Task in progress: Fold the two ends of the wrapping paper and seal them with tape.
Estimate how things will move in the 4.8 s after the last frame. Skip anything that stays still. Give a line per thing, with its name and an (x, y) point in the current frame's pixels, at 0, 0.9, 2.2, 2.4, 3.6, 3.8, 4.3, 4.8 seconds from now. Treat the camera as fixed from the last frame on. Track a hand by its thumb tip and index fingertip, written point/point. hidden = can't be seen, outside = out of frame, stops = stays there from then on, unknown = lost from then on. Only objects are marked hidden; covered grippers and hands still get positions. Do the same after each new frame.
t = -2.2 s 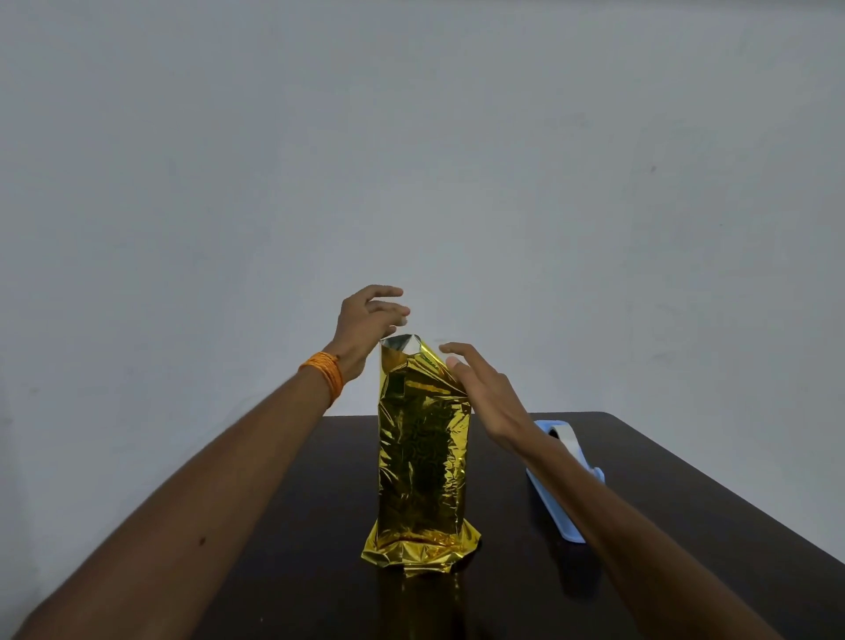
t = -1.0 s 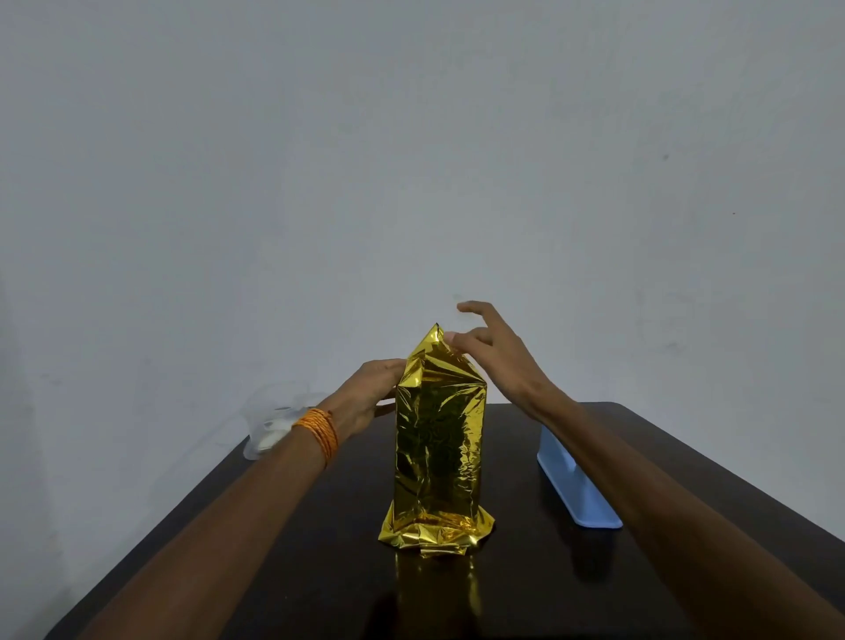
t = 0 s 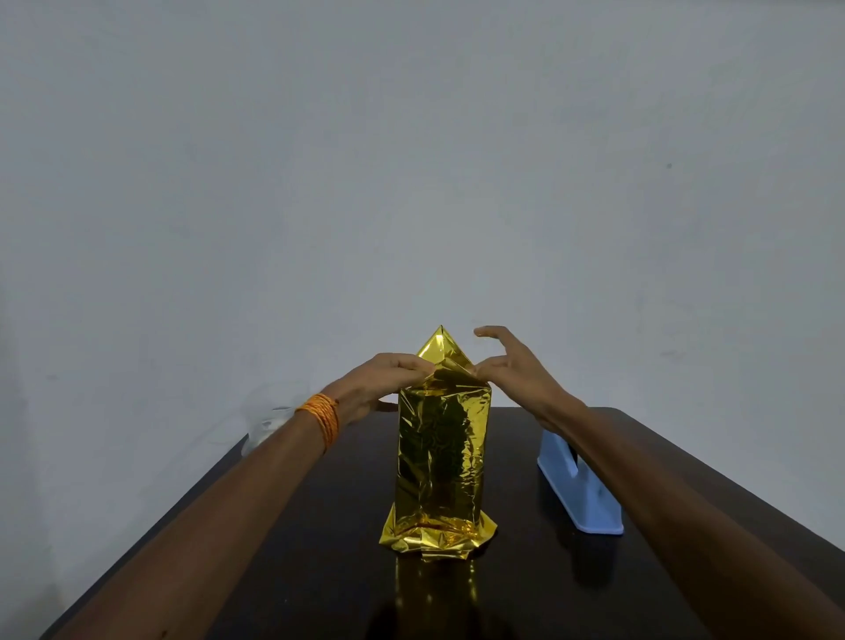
piece of clear tape: (473, 330) (472, 334) (428, 336) (441, 337) (460, 365) hidden hidden hidden
left hand: (428, 373)/(438, 375) (435, 380)/(449, 372) (440, 382)/(449, 374) (439, 380)/(450, 372) (448, 380)/(428, 342) (439, 384)/(426, 339) (418, 366)/(411, 348) (472, 293)/(472, 283)
right hand: (470, 370)/(473, 335) (475, 357)/(473, 337) (447, 374)/(431, 337) (447, 371)/(440, 334) (461, 379)/(461, 367) (462, 381)/(461, 367) (466, 378)/(464, 367) (513, 346)/(515, 358)

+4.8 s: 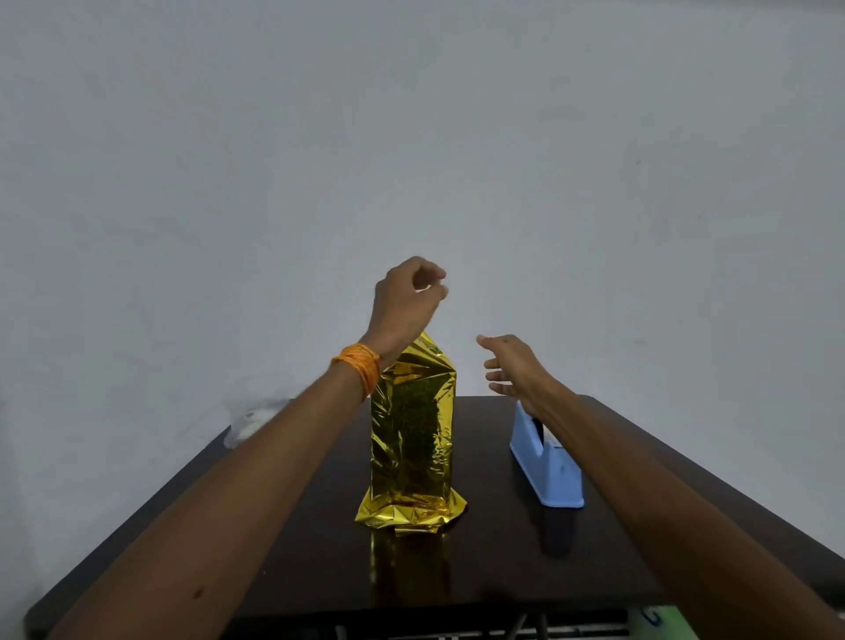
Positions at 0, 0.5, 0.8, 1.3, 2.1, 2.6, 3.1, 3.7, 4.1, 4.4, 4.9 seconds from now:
piece of clear tape: hidden hidden hidden hidden (573, 473) (537, 353) (419, 316) (436, 320) (430, 299) (415, 298) (420, 294)
left hand: (440, 284)/(441, 274) (540, 402)/(547, 392) (564, 467)/(546, 461) (567, 473)/(541, 461) (564, 470)/(541, 457) (514, 366)/(530, 353) (375, 316)/(392, 314) (405, 339)/(404, 345) (398, 338)/(402, 343) (397, 340)/(401, 342) (404, 340)/(402, 334)
right hand: (482, 335)/(486, 346) (581, 416)/(586, 434) (563, 437)/(565, 451) (555, 425)/(562, 442) (577, 482)/(594, 494) (545, 381)/(537, 356) (414, 366)/(421, 320) (422, 348)/(436, 320) (413, 326)/(430, 301) (403, 323)/(416, 300) (408, 314)/(421, 295)

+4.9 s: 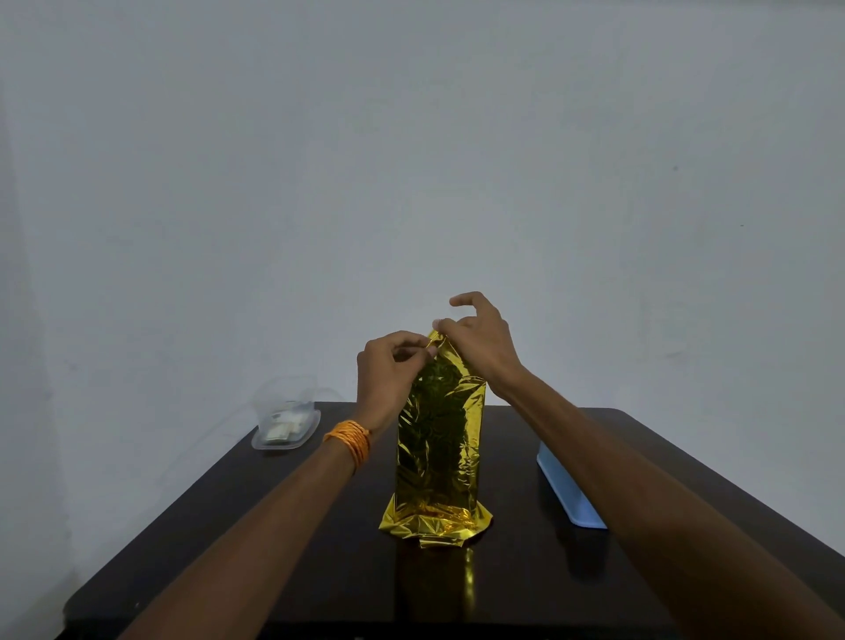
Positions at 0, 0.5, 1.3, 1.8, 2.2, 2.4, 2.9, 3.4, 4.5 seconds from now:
piece of clear tape: (449, 301) (447, 297) (437, 326) (461, 307) (471, 346) (468, 345) (475, 350) (482, 338) (433, 332)
left hand: (432, 347)/(429, 341) (425, 335)/(426, 341) (411, 360)/(422, 361) (419, 361)/(417, 370) (424, 360)/(420, 376) (432, 362)/(416, 375) (438, 366)/(423, 367) stops
right hand: (436, 321)/(449, 302) (432, 334)/(448, 300) (426, 360)/(439, 328) (440, 340)/(461, 312) (451, 370)/(469, 350) (449, 373)/(466, 349) (456, 375)/(473, 352) (488, 340)/(484, 340) (448, 370)/(435, 333)

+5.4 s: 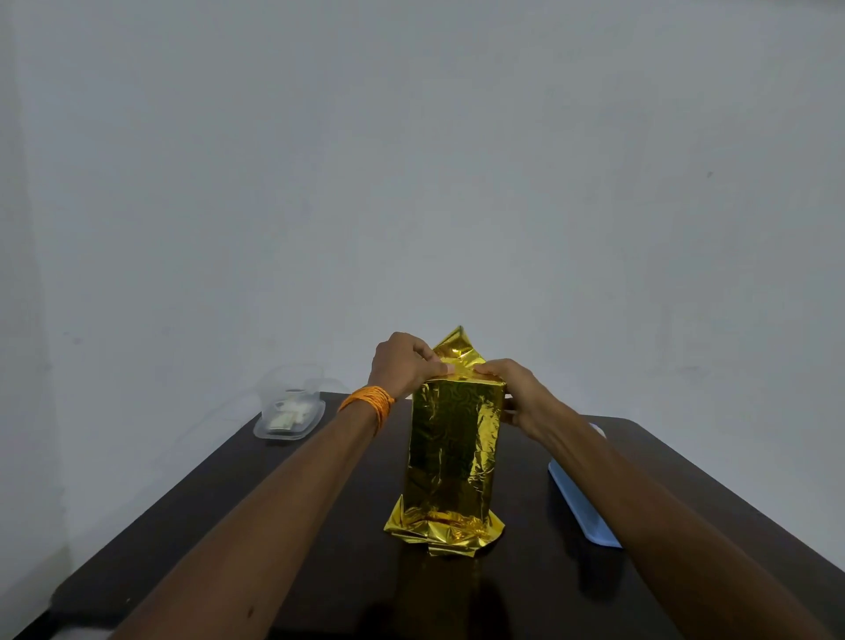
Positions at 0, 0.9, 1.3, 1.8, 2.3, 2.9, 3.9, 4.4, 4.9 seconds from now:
piece of clear tape: hidden hidden hidden hidden (618, 490) (599, 425) (439, 335) (453, 369) hidden
left hand: (453, 367)/(437, 369) (569, 373)/(571, 376) (610, 496)/(591, 494) (613, 504)/(586, 483) (614, 508)/(588, 484) (576, 413)/(579, 438) (445, 340)/(436, 344) (451, 366)/(441, 362) (435, 372)/(416, 355)
right hand: (477, 369)/(478, 378) (628, 449)/(644, 464) (615, 470)/(615, 478) (603, 450)/(608, 465) (618, 494)/(631, 515) (628, 413)/(601, 457) (467, 367)/(484, 365) (470, 372)/(483, 373) (472, 373)/(485, 376)

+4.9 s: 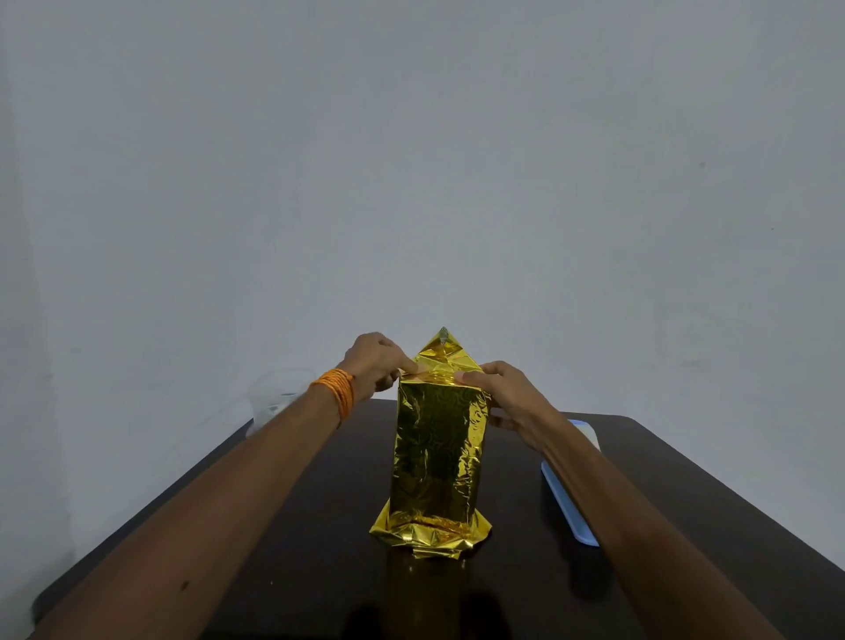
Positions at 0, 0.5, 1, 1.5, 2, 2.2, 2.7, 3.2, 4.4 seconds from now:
box wrapped in gold foil paper: (438, 449) (437, 449) (437, 446) (432, 448) (443, 449) (442, 451) (446, 446) (451, 448) (457, 450)
left hand: (419, 372)/(400, 356) (424, 369)/(419, 370) (423, 363)/(422, 376) (404, 348)/(407, 380) (404, 353)/(414, 366) (419, 387)/(427, 359) (449, 341)/(451, 350) (446, 341)/(447, 353) (470, 325)/(442, 304)
right hand: (455, 372)/(470, 376) (453, 371)/(468, 376) (454, 369)/(469, 374) (427, 366)/(437, 379) (431, 397)/(453, 377) (459, 400)/(457, 378) (472, 355)/(464, 359) (476, 357)/(471, 364) (490, 347)/(482, 356)

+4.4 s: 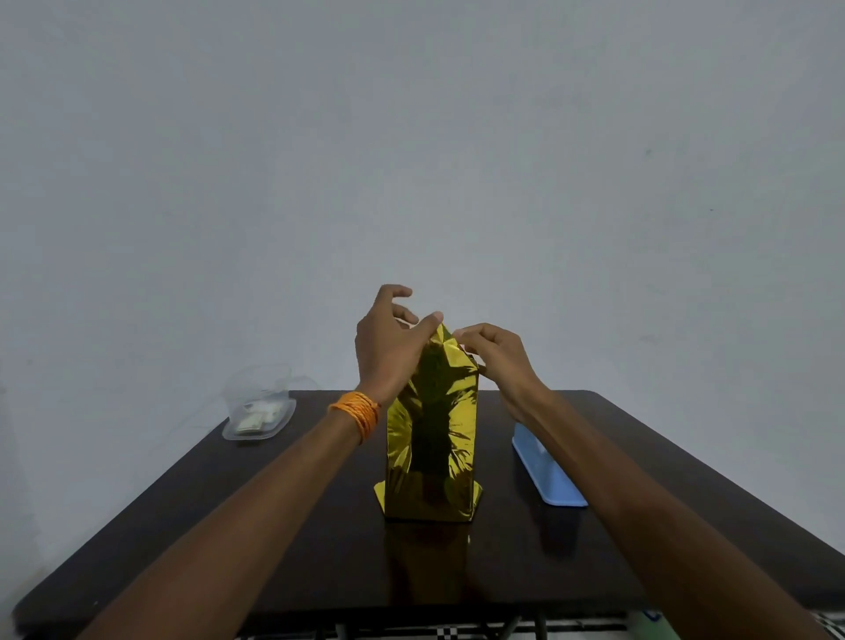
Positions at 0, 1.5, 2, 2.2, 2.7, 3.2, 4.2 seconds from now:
piece of clear tape: hidden hidden (569, 452) (569, 454) (586, 416) (506, 338) (439, 301)
left hand: (438, 311)/(411, 292) (571, 462)/(546, 445) (572, 460)/(546, 443) (568, 462)/(546, 443) (547, 422)/(548, 400) (488, 283)/(491, 270) (417, 351)/(416, 360)
right hand: (458, 331)/(452, 340) (556, 419)/(563, 432) (570, 455)/(575, 468) (574, 455)/(582, 474) (591, 415)/(590, 430) (501, 357)/(508, 337) (429, 328)/(443, 305)

